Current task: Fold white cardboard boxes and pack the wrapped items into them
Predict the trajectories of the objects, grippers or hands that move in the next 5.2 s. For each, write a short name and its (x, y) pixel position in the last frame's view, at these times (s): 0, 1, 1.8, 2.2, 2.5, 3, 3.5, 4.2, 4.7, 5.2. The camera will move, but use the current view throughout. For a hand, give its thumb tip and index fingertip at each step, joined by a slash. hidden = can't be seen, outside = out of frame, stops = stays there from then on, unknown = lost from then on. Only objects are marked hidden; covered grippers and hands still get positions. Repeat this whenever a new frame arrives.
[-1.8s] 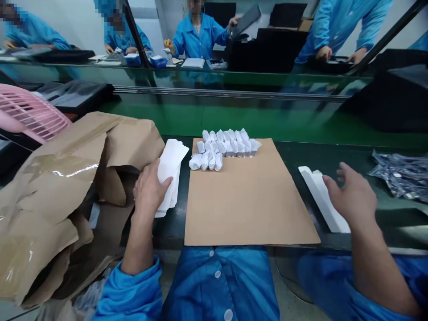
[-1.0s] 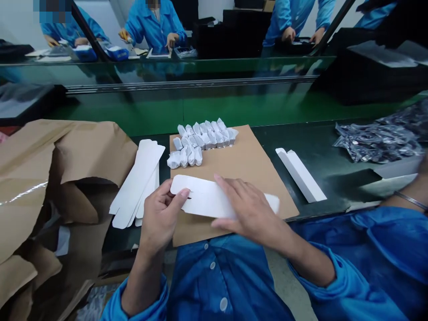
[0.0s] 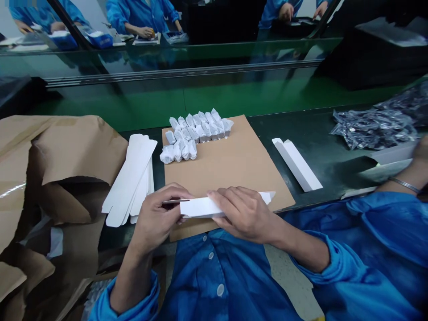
white cardboard box: (217, 205) (213, 218) (211, 229) (214, 236) (212, 223) (211, 228) (208, 228) (195, 199) (185, 197) (184, 197)
small item in white wrapping: (193, 150) (193, 150) (193, 150) (193, 150) (193, 150) (193, 150) (193, 150) (193, 150) (204, 150) (213, 156)
small item in white wrapping: (185, 151) (185, 151) (185, 151) (185, 151) (185, 151) (185, 151) (185, 151) (185, 151) (191, 151) (198, 155)
left hand: (186, 206)/(192, 200) (217, 214)/(194, 181) (217, 220)/(208, 194) (217, 221)/(211, 196) (218, 216)/(189, 179) (218, 223)/(200, 188) (216, 226)/(208, 203) (196, 206)/(194, 184) (189, 204)/(184, 188) (188, 203)/(182, 187)
right hand: (216, 212)/(208, 191) (214, 206)/(206, 181) (220, 214)/(218, 203) (216, 176)/(221, 182) (212, 194)/(214, 185) (217, 200)/(212, 197) (215, 214)/(207, 214) (207, 191)/(193, 181) (211, 149)/(208, 149) (213, 157)/(207, 153)

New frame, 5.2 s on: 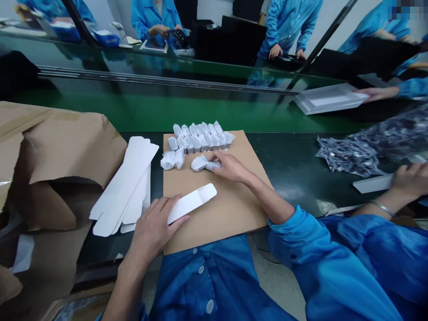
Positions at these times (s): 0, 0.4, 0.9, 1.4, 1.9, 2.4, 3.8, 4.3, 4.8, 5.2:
white cardboard box: (184, 206) (212, 190) (206, 189) (197, 201) (199, 200) (238, 182) (288, 166) stops
white cardboard box: hidden hidden hidden hidden hidden (126, 184) (195, 210) (210, 216) (210, 215) (217, 182)
small item in white wrapping: (213, 166) (222, 166) (258, 162) (242, 192) (236, 191) hidden hidden hidden hidden hidden
left hand: (185, 212)/(181, 195) (218, 202)/(218, 188) (210, 195)/(208, 183) (197, 204)/(198, 189) (199, 203)/(198, 187) (210, 200)/(195, 174) unknown
right hand: (213, 167)/(207, 162) (221, 170)/(217, 164) (259, 161)/(255, 154) (239, 192)/(234, 187) (232, 189)/(233, 186) (263, 178)/(269, 187) (205, 231)/(201, 191) (204, 239)/(195, 198) (210, 226)/(200, 203) (222, 207)/(225, 187)

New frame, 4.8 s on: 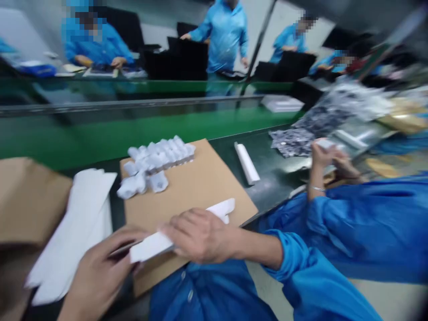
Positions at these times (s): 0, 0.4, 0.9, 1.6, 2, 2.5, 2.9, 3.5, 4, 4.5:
white cardboard box: (177, 234) (178, 197) (173, 234) (177, 256) (175, 254) (171, 266) (160, 246) (167, 235) (161, 241) (168, 249)
small item in white wrapping: (158, 182) (158, 182) (158, 182) (158, 182) (158, 182) (158, 182) (158, 182) (195, 187) (202, 220) (198, 226)
left hand: (138, 248)/(141, 244) (136, 250)/(92, 225) (182, 232)/(146, 205) (187, 241)/(171, 217) (187, 242)/(149, 207) (183, 247)/(165, 219) (144, 224)/(122, 220) (172, 246)/(182, 227) (175, 240)/(171, 222) (182, 250)/(180, 225)
right hand: (172, 247)/(159, 226) (186, 222)/(182, 201) (178, 225)/(176, 191) (174, 195)/(180, 202) (169, 217)/(175, 211) (173, 240)/(168, 233) (165, 191)/(164, 180) (200, 193)/(194, 182) (207, 228)/(200, 212) (204, 227)/(194, 220)

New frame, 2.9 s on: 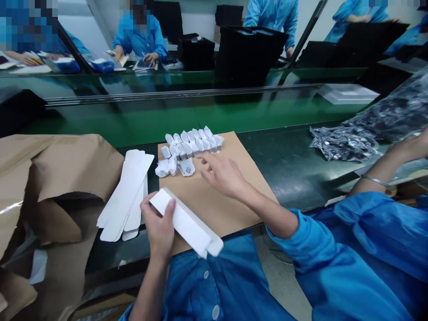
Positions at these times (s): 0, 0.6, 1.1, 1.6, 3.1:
white cardboard box: (185, 223) (190, 216) (185, 220) (190, 228) (190, 188)
small item in white wrapping: (187, 167) (222, 177) (227, 208) (223, 213) hidden
left hand: (175, 200)/(158, 194) (195, 225)/(205, 212) (199, 221)/(197, 205) (205, 231)/(204, 209) (209, 197)/(185, 176)
right hand: (195, 175)/(194, 166) (226, 183)/(221, 172) (231, 216)/(225, 200) (229, 215)/(220, 207) (212, 226)/(216, 193)

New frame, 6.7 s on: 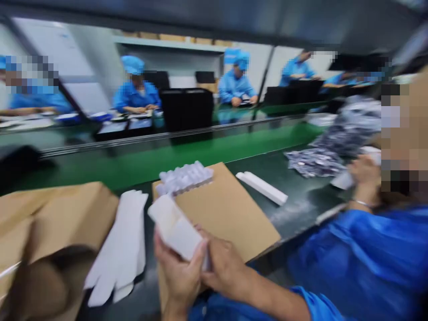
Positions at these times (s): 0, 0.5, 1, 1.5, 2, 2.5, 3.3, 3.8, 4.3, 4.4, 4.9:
white cardboard box: (179, 232) (180, 271) (184, 281) (183, 282) (186, 294) (180, 259) (184, 255) (182, 246) (184, 253) (189, 250) (186, 246)
small item in white wrapping: (164, 206) (164, 206) (164, 206) (164, 206) (164, 206) (164, 206) (198, 207) (219, 208) (211, 220) (211, 224) (202, 226)
right hand: (188, 281)/(188, 235) (184, 255)/(176, 235) (191, 209)/(191, 223) (188, 238)/(188, 236) (190, 249)/(189, 253) (186, 265)/(174, 250) (200, 210)/(200, 202) (221, 208)/(220, 196) (212, 226)/(212, 217) (211, 229)/(209, 221) (205, 234)/(198, 224)

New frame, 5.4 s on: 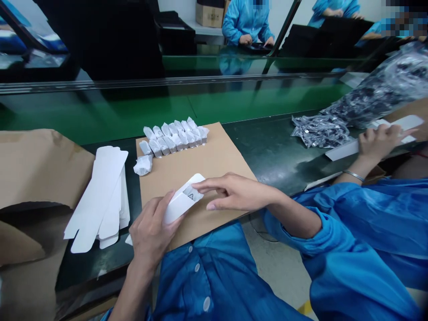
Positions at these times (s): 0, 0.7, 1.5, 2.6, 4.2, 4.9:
white cardboard box: (177, 205) (186, 210) (183, 210) (252, 172) (269, 168) (269, 168)
white cardboard box: hidden hidden hidden (83, 196) (193, 209) (157, 216)
small item in white wrapping: (193, 193) (203, 203) (193, 197) hidden hidden hidden
left hand: (181, 208)/(174, 192) (188, 212)/(187, 193) (192, 214)/(182, 191) (149, 187)/(118, 166) (158, 220)/(164, 199) unknown
right hand: (210, 208)/(191, 192) (207, 199)/(201, 205) (214, 214)/(195, 201) (244, 154)/(242, 154) (189, 221)/(170, 199) unknown

